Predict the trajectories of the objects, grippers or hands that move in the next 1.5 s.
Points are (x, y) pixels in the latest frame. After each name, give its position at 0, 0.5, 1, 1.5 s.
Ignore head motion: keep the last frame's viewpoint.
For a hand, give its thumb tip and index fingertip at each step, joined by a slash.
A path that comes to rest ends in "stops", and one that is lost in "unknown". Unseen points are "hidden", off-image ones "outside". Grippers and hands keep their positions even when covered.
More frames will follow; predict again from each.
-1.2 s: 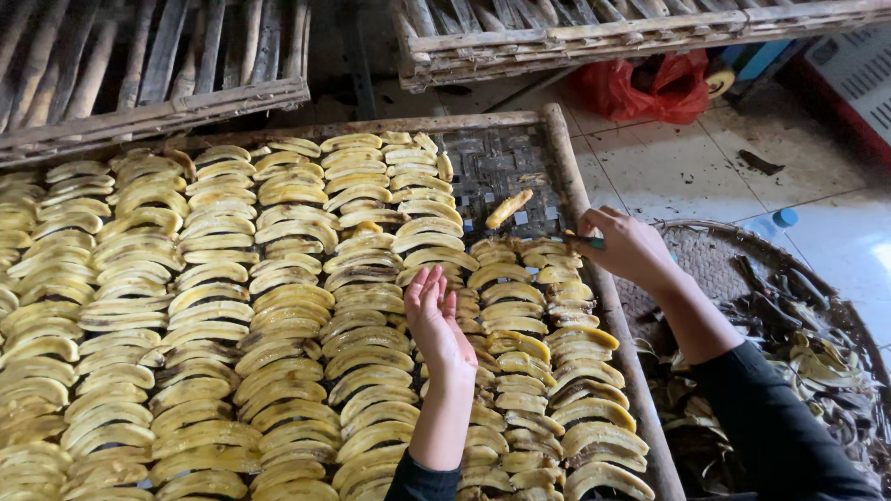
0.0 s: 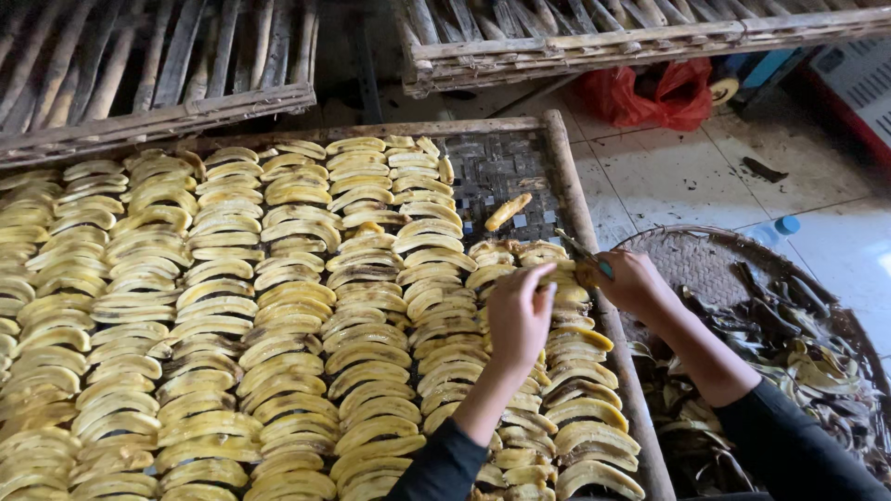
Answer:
small knife with teal handle: (590, 257) (611, 225) (552, 202) (518, 194)
thin banana slice: (572, 274) (546, 259) stops
left hand: (551, 285)/(546, 263) (572, 275)/(579, 274) (493, 268)/(484, 256) (465, 258)/(458, 246)
right hand: (590, 272)/(589, 267) (595, 251)/(604, 237) (546, 216)/(544, 202) (506, 218)/(510, 199)

